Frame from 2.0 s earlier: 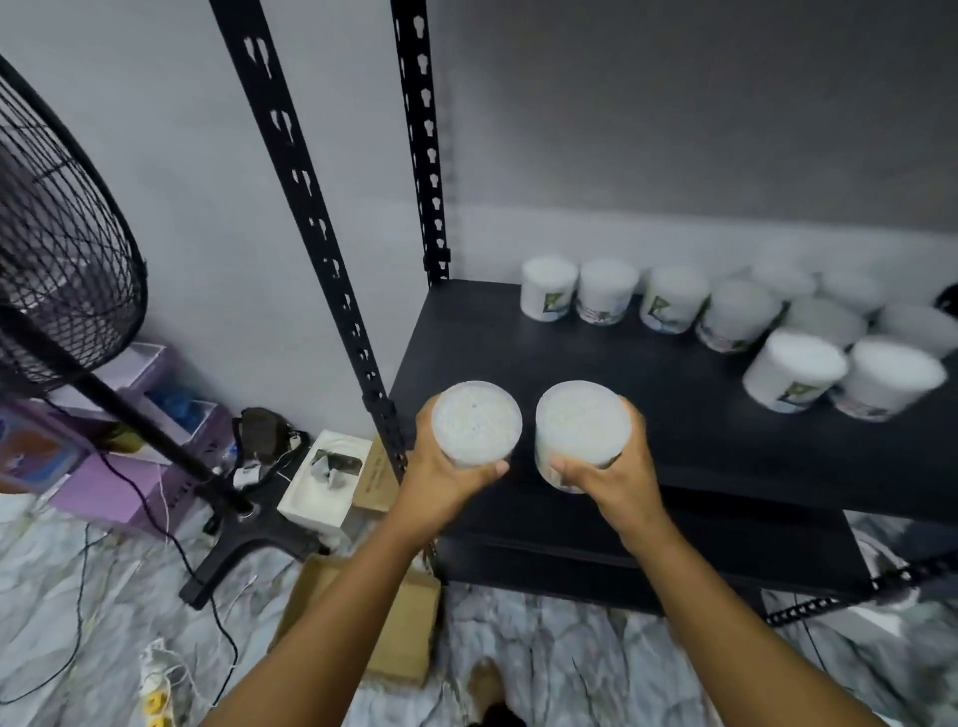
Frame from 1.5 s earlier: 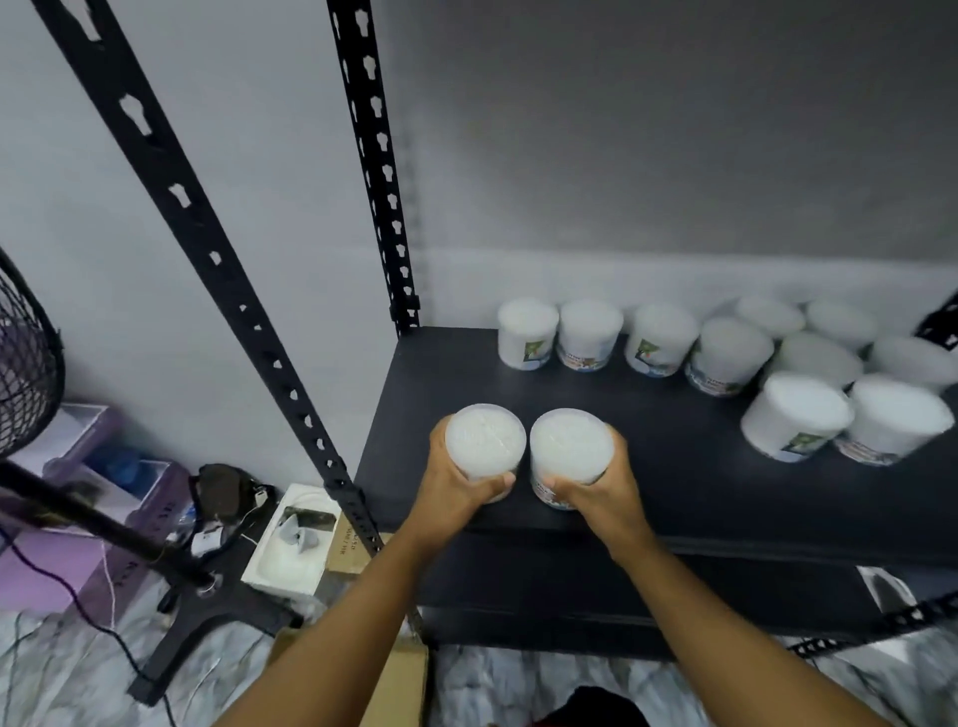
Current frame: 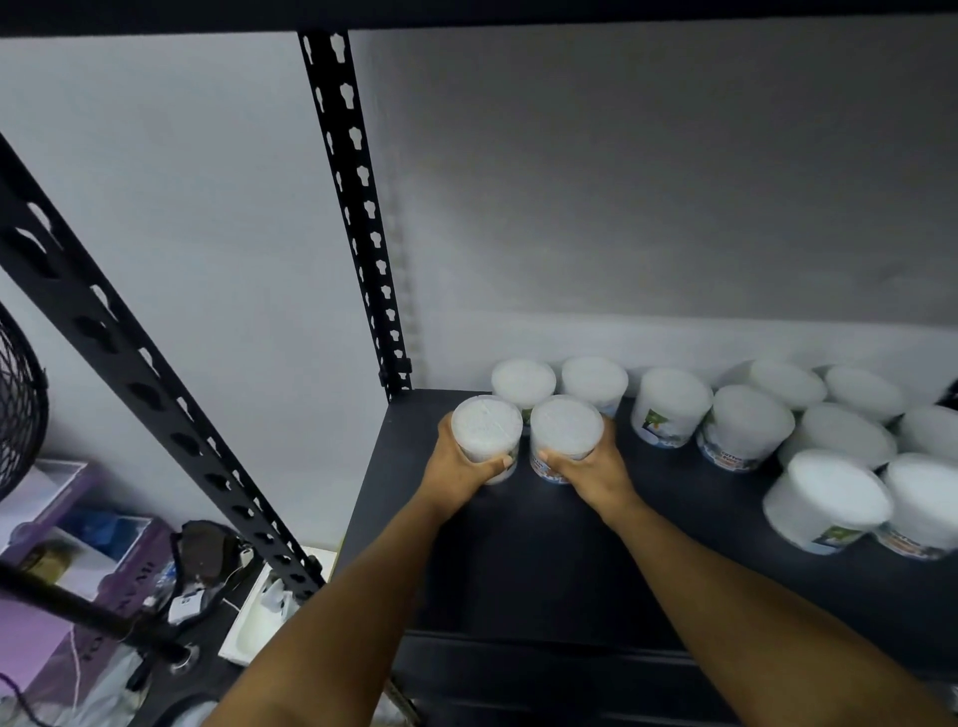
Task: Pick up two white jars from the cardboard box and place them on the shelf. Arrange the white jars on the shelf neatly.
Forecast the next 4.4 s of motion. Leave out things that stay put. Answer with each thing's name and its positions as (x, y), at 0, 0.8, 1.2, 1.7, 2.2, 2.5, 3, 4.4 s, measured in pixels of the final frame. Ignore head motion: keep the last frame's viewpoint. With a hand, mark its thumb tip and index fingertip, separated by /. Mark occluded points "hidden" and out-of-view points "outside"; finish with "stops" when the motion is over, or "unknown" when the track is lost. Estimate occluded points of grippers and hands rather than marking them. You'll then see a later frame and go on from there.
white jar: (930, 435) (930, 435) (930, 435) (930, 435) (930, 435) (930, 435) (922, 440) (886, 484)
white jar: (919, 505) (919, 505) (919, 505) (919, 505) (919, 505) (919, 505) (919, 505) (892, 510)
left hand: (511, 461)/(467, 412) (509, 467)/(457, 422) (497, 500)/(456, 454) (522, 519)/(481, 470) (672, 558)/(606, 495) (776, 530)/(707, 468) (934, 489)/(868, 426) (930, 545)/(899, 472)
right hand: (540, 458)/(578, 413) (543, 468)/(580, 411) (554, 506)/(595, 454) (586, 526)/(615, 470) (738, 571)/(749, 501) (834, 527)/(842, 467) outside outside

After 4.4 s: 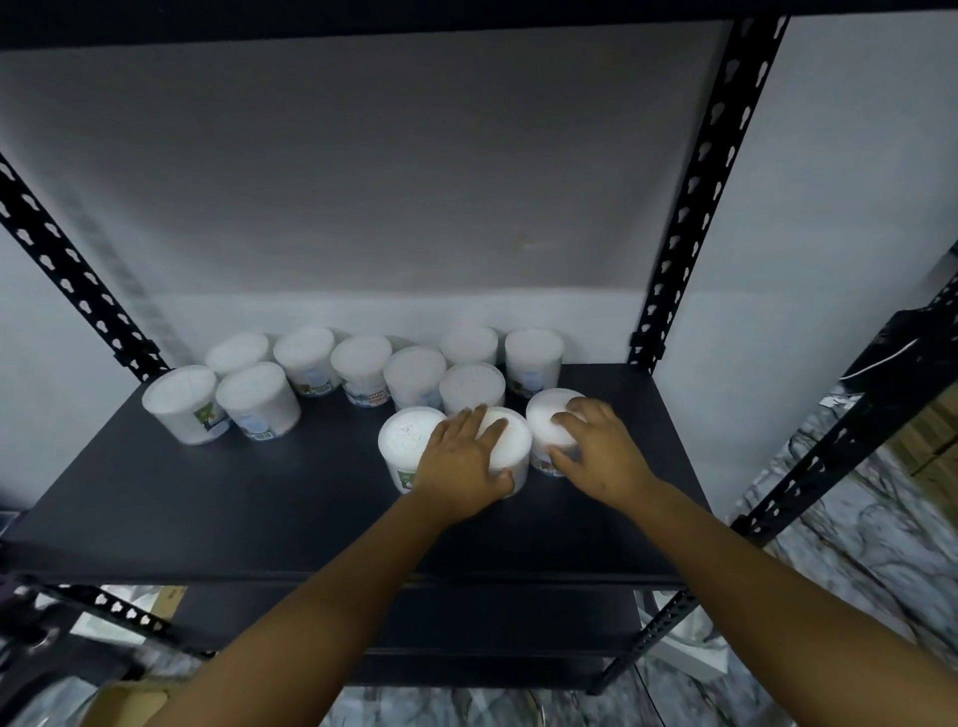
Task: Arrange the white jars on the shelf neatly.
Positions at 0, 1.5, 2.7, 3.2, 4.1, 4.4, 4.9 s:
left hand: (506, 472)/(501, 413) (494, 463)/(494, 421) (499, 462)/(479, 419) (508, 456)/(489, 420) (489, 455)/(494, 411) (500, 442)/(497, 412) (506, 447)/(490, 408)

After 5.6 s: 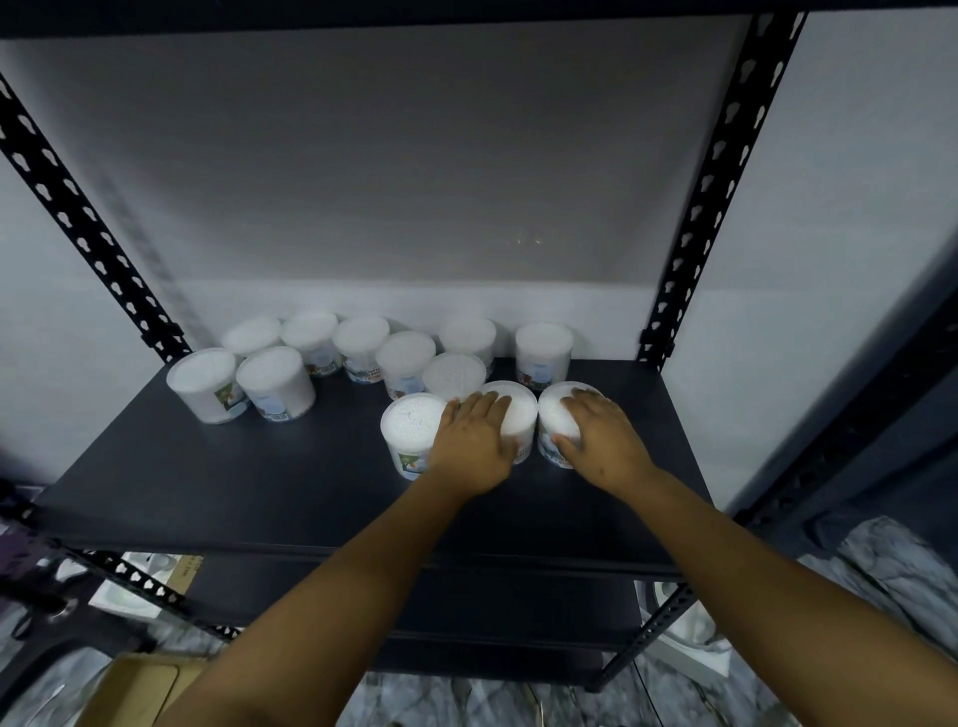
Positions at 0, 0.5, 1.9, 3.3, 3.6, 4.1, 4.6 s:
white jar: (412, 433) (412, 433) (412, 433) (366, 421) (354, 402) (390, 397) (504, 478)
white jar: (454, 375) (454, 375) (454, 375) (360, 376) (331, 360) (364, 366) (569, 517)
left hand: (512, 435)/(504, 393) (512, 434)/(505, 396) (507, 434)/(499, 394) (381, 433)/(356, 385) (369, 416)/(342, 363) (407, 409)/(367, 347) (524, 493)/(484, 428)
right hand: (554, 436)/(565, 398) (555, 435)/(566, 397) (551, 435)/(564, 395) (426, 397)/(455, 353) (417, 383)/(447, 335) (444, 378)/(481, 312) (548, 478)/(586, 423)

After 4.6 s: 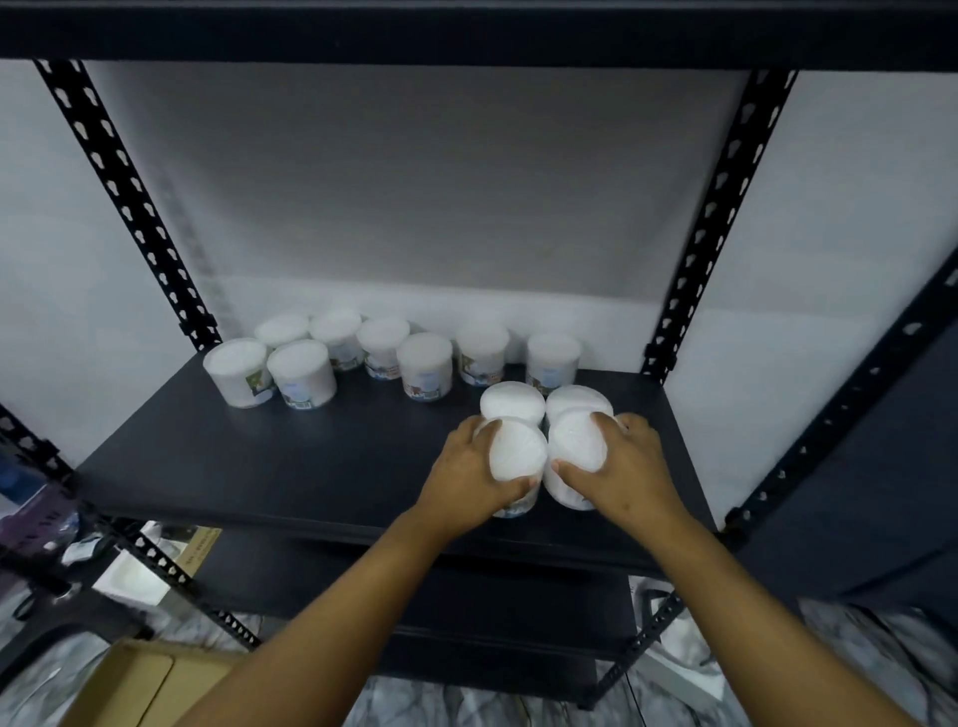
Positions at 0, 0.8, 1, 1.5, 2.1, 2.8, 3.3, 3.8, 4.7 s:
white jar: (578, 456) (582, 479) (581, 478) (577, 469) stops
left hand: (532, 477)/(497, 418) (523, 494)/(507, 447) (522, 491)/(505, 443) (518, 478)/(503, 431) stops
right hand: (555, 465)/(591, 418) (590, 501)/(588, 453) (585, 498)/(586, 449) (578, 488)/(584, 438) (584, 491)/(585, 440) (576, 488)/(585, 438) stops

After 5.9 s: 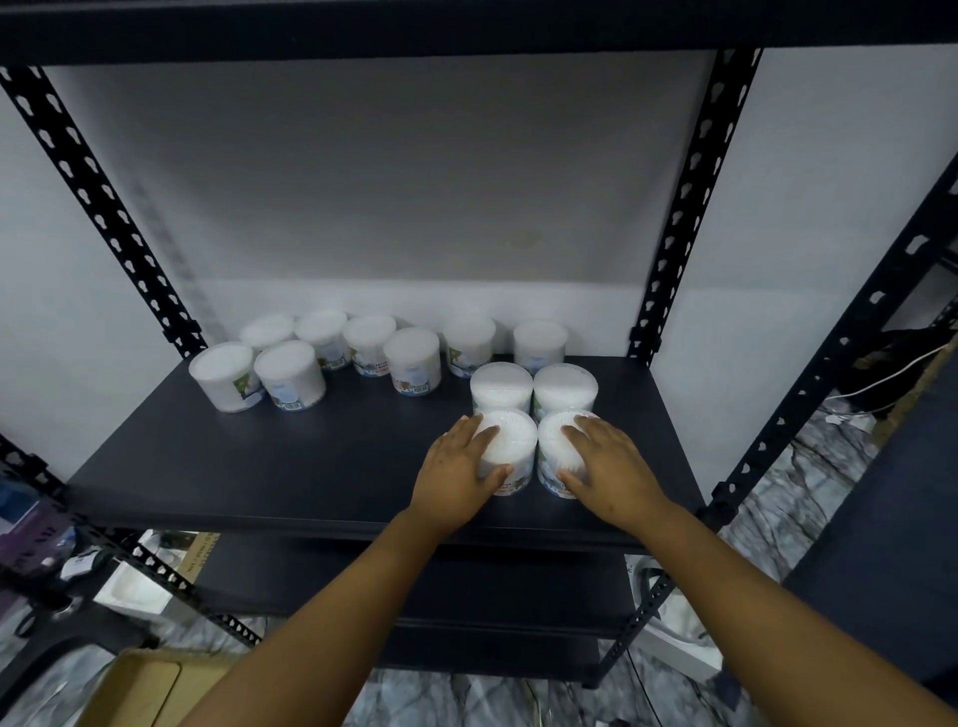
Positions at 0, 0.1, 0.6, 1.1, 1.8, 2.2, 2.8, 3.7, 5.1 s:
white jar: (290, 375) (290, 375) (290, 375) (290, 375) (290, 375) (305, 371) (309, 378) (377, 399) (391, 403)
white jar: (413, 361) (413, 361) (413, 361) (413, 361) (413, 361) (410, 359) (423, 368) (443, 400) (444, 407)
left hand: (506, 462)/(492, 421) (505, 461)/(491, 422) (504, 461)/(492, 421) (461, 433)/(440, 397) (332, 368)/(318, 346) (311, 377)/(290, 337) (304, 374)/(293, 339) (370, 401)/(361, 358) (381, 405)/(370, 364)
right hand: (559, 468)/(564, 422) (560, 468)/(565, 421) (559, 468)/(565, 422) (499, 437)/(518, 397) (369, 370)/(404, 339) (355, 362)/(392, 335) (381, 368)/(409, 325) (408, 406)/(425, 352) (412, 415)/(431, 363)

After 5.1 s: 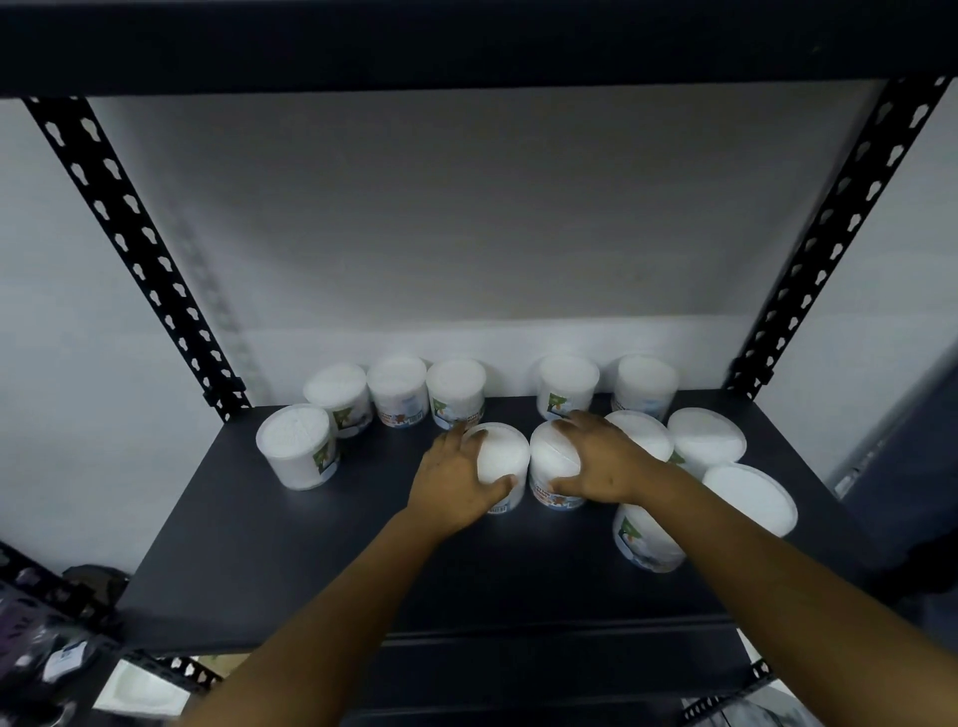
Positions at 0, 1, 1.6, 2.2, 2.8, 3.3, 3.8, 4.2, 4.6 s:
left hand: (511, 475)/(482, 425) (512, 477)/(486, 431) (512, 474)/(486, 429) (508, 478)/(490, 429) (503, 482)/(486, 429) (491, 483)/(486, 433) (493, 480)/(482, 433) (497, 480)/(482, 433) (500, 478)/(481, 433)

